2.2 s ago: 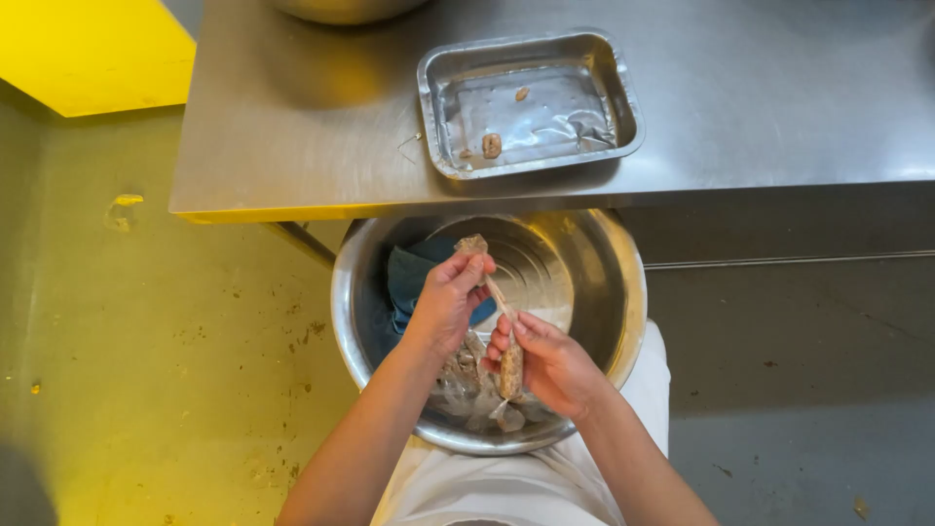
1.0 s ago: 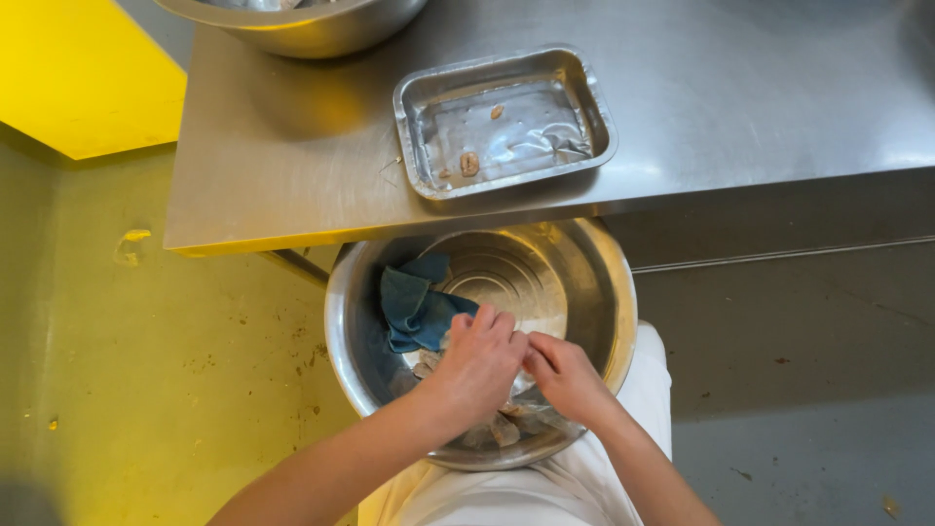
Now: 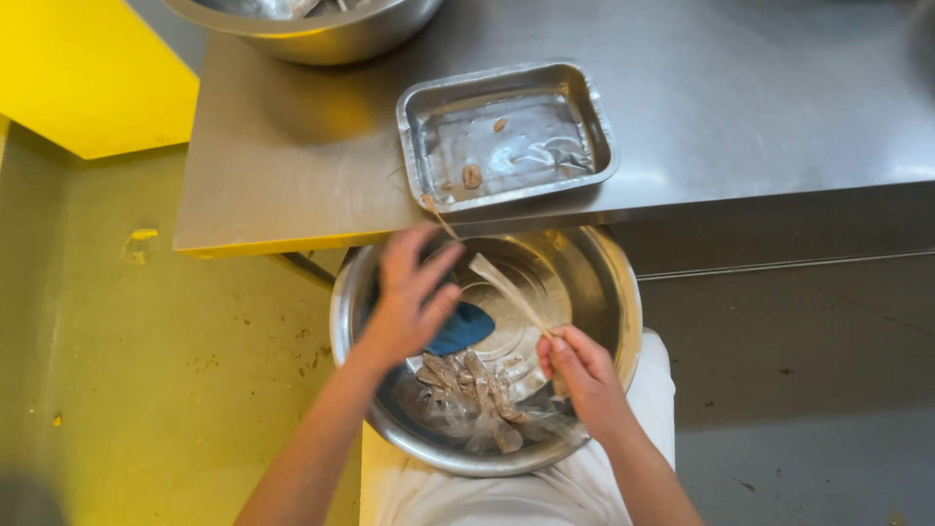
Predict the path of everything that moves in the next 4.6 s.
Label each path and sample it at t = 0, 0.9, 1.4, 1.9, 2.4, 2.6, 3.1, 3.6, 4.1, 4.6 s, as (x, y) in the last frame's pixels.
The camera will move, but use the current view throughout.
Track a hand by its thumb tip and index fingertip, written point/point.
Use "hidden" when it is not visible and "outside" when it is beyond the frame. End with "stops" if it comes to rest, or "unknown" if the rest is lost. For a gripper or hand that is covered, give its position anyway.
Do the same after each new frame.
small sausage in translucent casing: (560, 373) (525, 360) (569, 354) (594, 368) (575, 367) (526, 356) (504, 365) (508, 342) (503, 391) (504, 391)
left hand: (453, 288)/(462, 244) (482, 282)/(507, 264) (502, 322)/(515, 315) (496, 344)/(508, 347) (417, 262)/(437, 240) (529, 348)/(536, 345) (500, 325)/(504, 344) (501, 328)/(499, 321) (512, 388)/(509, 388) (504, 383)/(506, 380)
right hand: (554, 341)/(542, 362) (538, 348)/(529, 365) (587, 338)/(580, 353) (601, 350)/(587, 362) (562, 358)/(557, 358) (524, 349)/(523, 353) (523, 337)/(522, 345) (532, 337)/(527, 332) (524, 380)/(526, 364) (511, 389)/(507, 379)

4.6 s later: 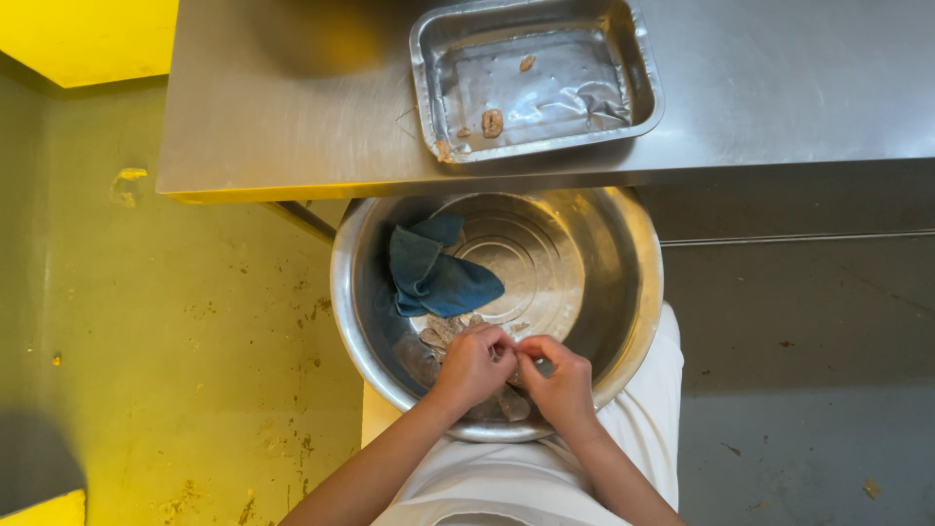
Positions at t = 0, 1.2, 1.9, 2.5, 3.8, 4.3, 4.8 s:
blue cloth: (437, 273) (481, 301) (419, 314) stops
small sausage in translucent casing: (511, 359) (461, 288) hidden hidden hidden hidden hidden
small sausage in translucent casing: hidden hidden hidden (531, 350) (665, 341) (583, 312) (533, 307)
left hand: (512, 352)/(514, 348) (463, 272)/(458, 276) (502, 336)/(525, 278) (516, 237)/(529, 260) (412, 152)/(465, 117) (394, 193)/(418, 145) (528, 286)/(539, 313)
right hand: (519, 357)/(516, 348) (493, 318)/(487, 323) (539, 377)/(540, 388) (533, 309)/(519, 317) (665, 328)/(649, 348) (583, 287)/(564, 304) (537, 312)/(521, 325)

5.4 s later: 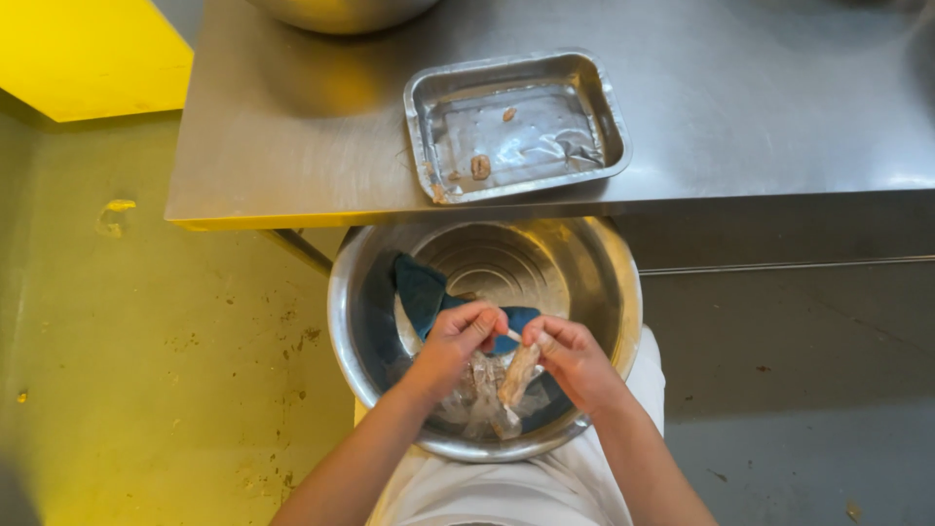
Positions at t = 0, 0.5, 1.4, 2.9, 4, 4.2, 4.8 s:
blue cloth: (427, 297) (427, 297) (427, 297) (427, 297) (460, 310) (444, 311) (444, 311)
small sausage in translucent casing: (519, 373) (487, 363) (511, 334) (513, 369) (449, 296) (501, 343) (539, 331)
left hand: (497, 313)/(502, 334) (414, 191)/(403, 155) (397, 183)/(404, 186) (514, 366)/(517, 362) (450, 289)/(445, 279) (493, 364)/(497, 327) (542, 357)/(543, 360)
right hand: (532, 331)/(529, 348) (512, 345)/(508, 353) (539, 322)/(531, 324) (522, 372)/(514, 363) (493, 311)/(484, 317) (514, 335)/(513, 333) (565, 313)/(544, 308)

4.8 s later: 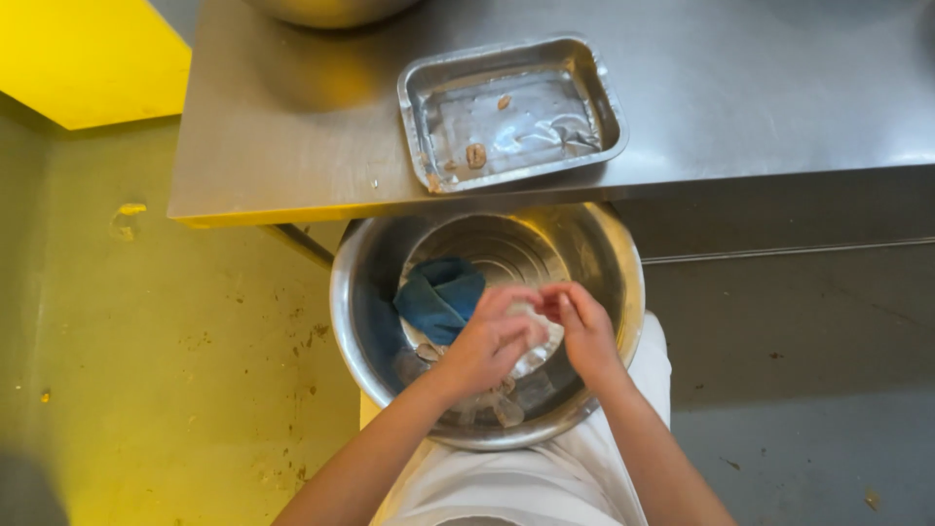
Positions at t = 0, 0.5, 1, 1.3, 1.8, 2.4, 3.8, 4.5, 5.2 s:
blue cloth: (440, 298) (440, 298) (440, 298) (440, 298) (440, 298) (440, 298) (440, 298) (440, 298) (476, 313)
small sausage in translucent casing: (538, 316) (524, 368) (532, 342) (562, 343) (595, 299) (527, 239) (495, 350) (495, 355) (498, 306)
left hand: (541, 340)/(542, 343) (489, 249)/(504, 273) (524, 333)/(533, 308) (543, 335)/(539, 324) (428, 179)/(466, 134) (393, 196)/(438, 157) (496, 342)/(499, 338) (495, 352)/(494, 350) (499, 329)/(495, 298)
right hand: (564, 297)/(543, 293) (527, 334)/(513, 343) (526, 327)/(517, 340) (563, 339)/(572, 362) (593, 267)/(570, 282) (526, 215)/(516, 223) (509, 342)/(503, 337) (514, 354)/(503, 346) (508, 320)/(499, 330)

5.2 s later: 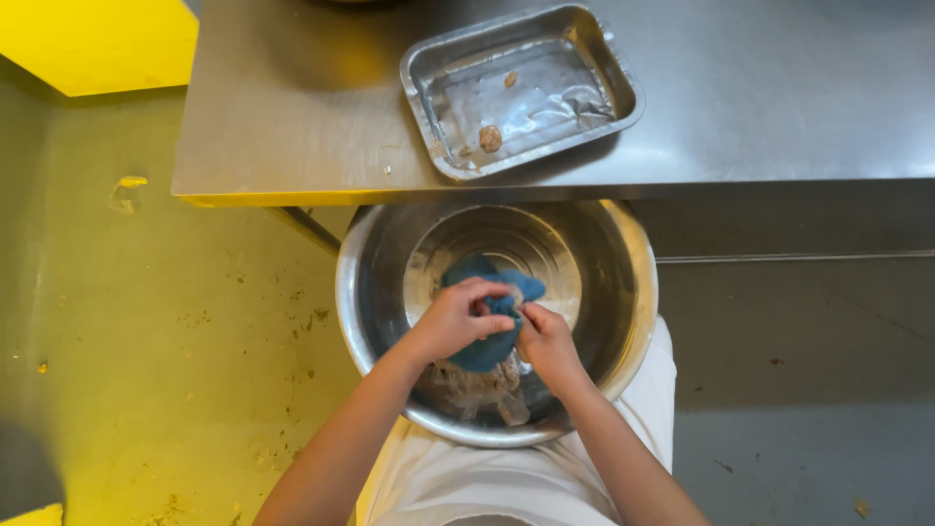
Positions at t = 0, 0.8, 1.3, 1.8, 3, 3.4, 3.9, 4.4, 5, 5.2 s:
blue cloth: (489, 310) (467, 279) stops
small sausage in translucent casing: hidden hidden (466, 350) (502, 353) (599, 337) (630, 350) (546, 308) (519, 325) (519, 341) (511, 359)
left hand: (509, 326)/(507, 294) (471, 273)/(460, 245) (399, 183)/(383, 108) (502, 247)/(513, 271) (551, 308)/(552, 286) (434, 204)/(473, 148) (538, 317)/(544, 342) (527, 296)/(528, 311) (518, 330)/(518, 332) (514, 348)/(512, 347)
right hand: (517, 316)/(507, 325) (511, 280)/(497, 271) (476, 334)/(463, 329) (515, 301)/(507, 309) (594, 330)/(594, 354) (626, 330)/(610, 342) (529, 291)/(530, 289) (522, 324)/(525, 323) (533, 331)/(524, 315) (523, 348)/(532, 346)

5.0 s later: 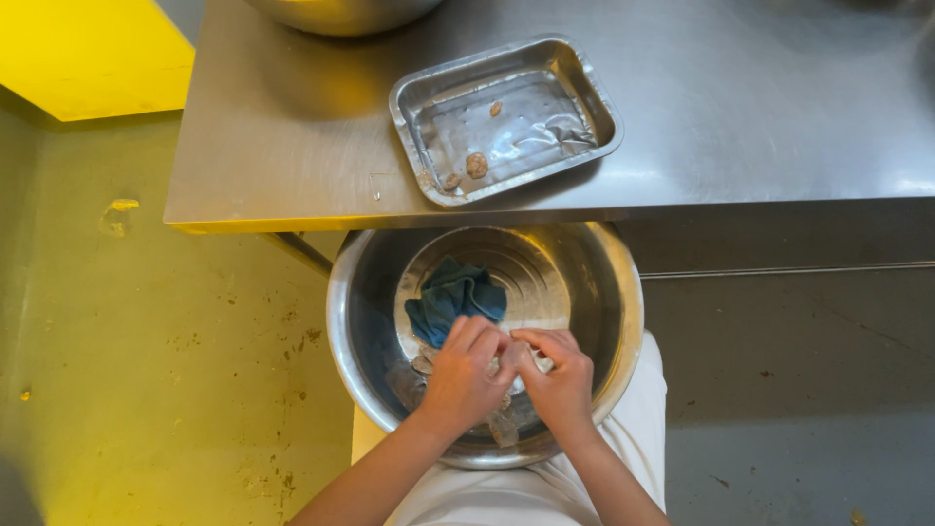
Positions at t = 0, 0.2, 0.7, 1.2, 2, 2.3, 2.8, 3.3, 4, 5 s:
blue cloth: (454, 298) (454, 298) (454, 298) (459, 298) (446, 318) stops
small sausage in translucent casing: (507, 361) (500, 378) (507, 374) (544, 357) (488, 323) (428, 86) hidden hidden hidden hidden
small sausage in translucent casing: hidden hidden hidden hidden hidden hidden (517, 347) (534, 353) (505, 393) (542, 355)
left hand: (505, 350)/(505, 352) (503, 367)/(501, 367) (507, 363)/(509, 363) (496, 312)/(495, 304) (505, 341)/(496, 298) (407, 178)/(396, 110) (504, 332)/(510, 322) (526, 357)/(534, 352) (489, 282)/(483, 303) (382, 227)/(377, 188)
right hand: (521, 351)/(512, 335) (512, 367)/(520, 365) (522, 370)/(507, 355) (551, 334)/(540, 332) (517, 303)/(507, 300) (488, 386)/(505, 369) (514, 355)/(528, 323) (556, 331)/(551, 307) (511, 359)/(488, 360) (537, 347)/(526, 346)

